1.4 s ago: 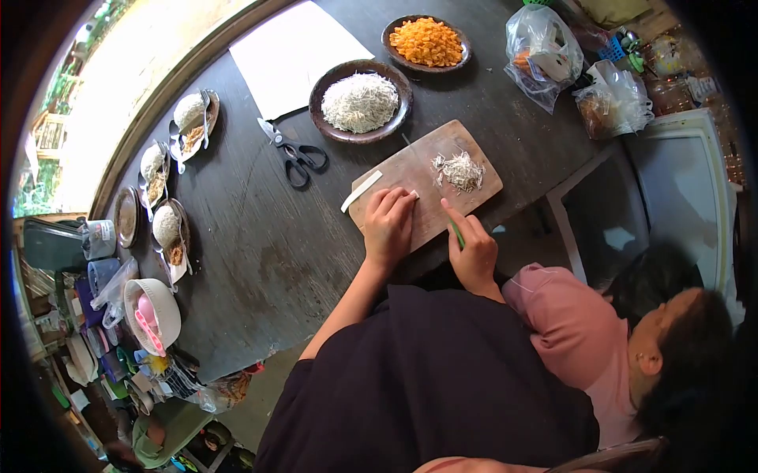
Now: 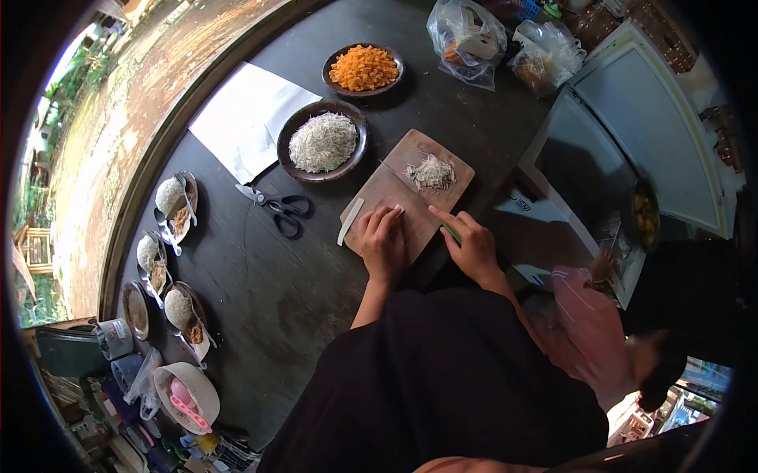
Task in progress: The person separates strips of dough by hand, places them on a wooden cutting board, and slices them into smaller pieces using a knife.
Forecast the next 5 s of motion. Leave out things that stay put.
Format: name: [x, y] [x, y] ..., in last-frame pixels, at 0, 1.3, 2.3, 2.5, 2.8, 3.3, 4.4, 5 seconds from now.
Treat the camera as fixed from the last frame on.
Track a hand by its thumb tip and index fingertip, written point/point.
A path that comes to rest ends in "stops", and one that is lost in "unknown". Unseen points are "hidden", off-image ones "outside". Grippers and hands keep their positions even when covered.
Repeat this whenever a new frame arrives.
green-handled knife: hidden [447, 154] [359, 207] [348, 201] [345, 206] [350, 206] [365, 207] [376, 214]
pale dough strip: [398, 208] [398, 208] [347, 268] [347, 272] [347, 271] [344, 278] stops
left hand: [397, 218]/[398, 206] [396, 216]/[397, 208] [350, 272]/[340, 260] [348, 276]/[339, 264] [348, 277]/[339, 266] [351, 280]/[342, 268] stops

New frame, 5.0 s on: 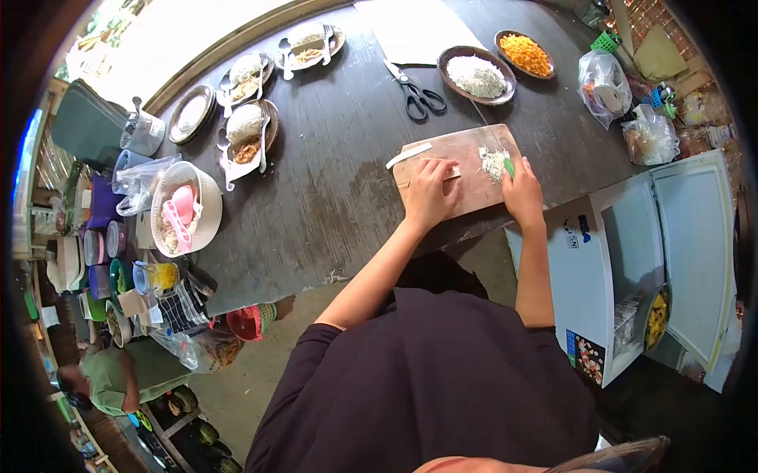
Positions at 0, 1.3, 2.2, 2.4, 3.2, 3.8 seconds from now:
green-handled knife: [497, 145] [463, 177] [469, 177] [465, 180] stops
right hand: [503, 168]/[512, 163] [474, 213]/[473, 181] [475, 209]/[474, 176] [473, 211]/[472, 178] [468, 215]/[464, 182] [469, 213]/[464, 182]

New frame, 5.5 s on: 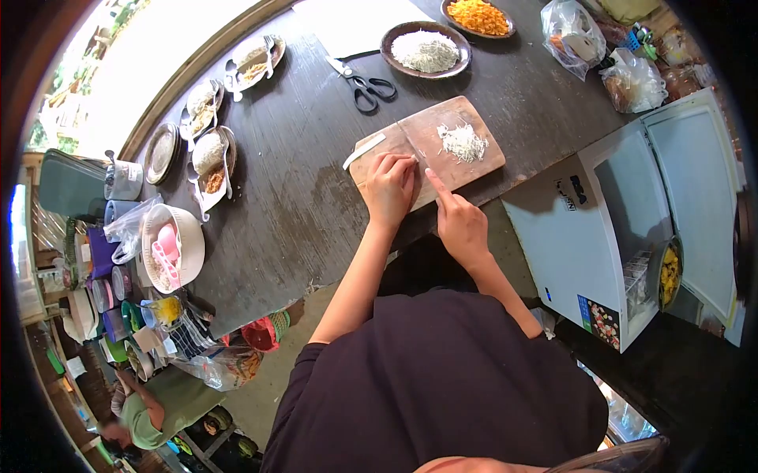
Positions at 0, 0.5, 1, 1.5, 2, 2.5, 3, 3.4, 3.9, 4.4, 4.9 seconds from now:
green-handled knife: [424, 166] [423, 174] [424, 175] [424, 177] [424, 177] [430, 173] [425, 178] [423, 176] [426, 179] [422, 176] [442, 172]
right hand: [440, 201]/[429, 169] [442, 211]/[430, 176] [440, 208]/[430, 174] [443, 213]/[431, 177] [442, 210]/[430, 176] [445, 207]/[436, 172] [443, 214]/[431, 178] [441, 209]/[430, 176] [443, 215]/[432, 180] [439, 208]/[428, 177] [453, 207]/[447, 172]

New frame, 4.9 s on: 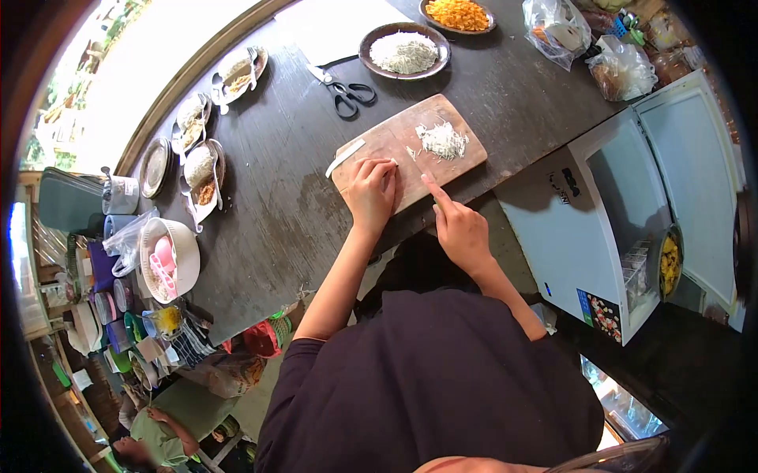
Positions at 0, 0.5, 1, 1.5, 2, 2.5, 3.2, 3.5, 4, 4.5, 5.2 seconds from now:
green-handled knife: [422, 173] [434, 153] [471, 137] [440, 124] [400, 145] [392, 165] [395, 169] [393, 168] [399, 172] stops
right hand: [435, 208]/[426, 173] [450, 185]/[440, 152] [475, 159]/[479, 126] [459, 159]/[458, 125] [427, 181]/[409, 142] [418, 199]/[399, 161] [417, 205]/[401, 165] [417, 205]/[402, 165] [420, 204]/[407, 167] stops

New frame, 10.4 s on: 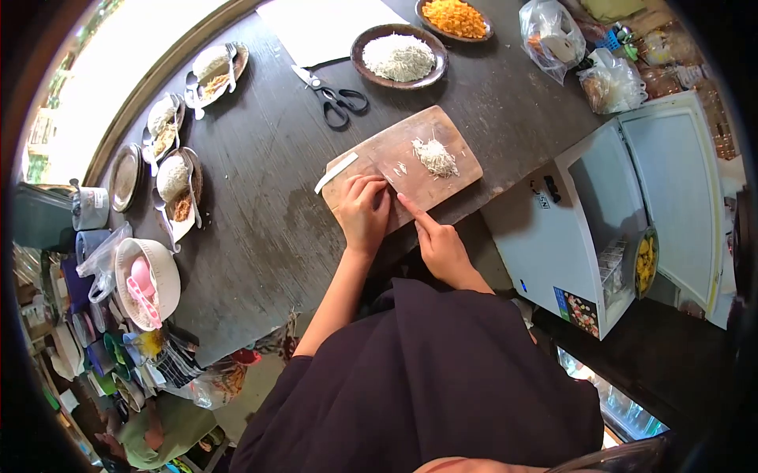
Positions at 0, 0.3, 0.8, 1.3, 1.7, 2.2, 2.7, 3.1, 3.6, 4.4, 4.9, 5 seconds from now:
green-handled knife: [394, 192] [408, 182] [451, 151] [467, 106] [461, 101] [511, 98] [524, 97] [503, 126] [504, 133] [497, 138] stops
pale dough strip: hidden [383, 180] [409, 166] [405, 170] [405, 170] [405, 170] [405, 170] [460, 144] [460, 143] [465, 152] stops
wooden cutting board: [404, 170] [404, 170] [404, 170] [404, 170] [410, 154] [461, 137] stops
left hand: [386, 188]/[384, 181] [385, 185]/[384, 181] [411, 168]/[409, 167] [409, 171]/[396, 159] [404, 194]/[365, 187] [466, 172]/[437, 152] [478, 166]/[459, 138] [473, 146]/[464, 130] [474, 144]/[468, 133] [480, 143]/[478, 135] [477, 148]/[477, 140] [477, 149]/[476, 141]
right hand: [417, 222]/[402, 191] [428, 211]/[413, 180] [472, 176]/[458, 146] [482, 124]/[490, 123] [480, 119]/[488, 120] [526, 114]/[535, 119] [535, 117]/[535, 115] [524, 146]/[525, 143] [521, 155]/[509, 125] [516, 163]/[505, 134] stops

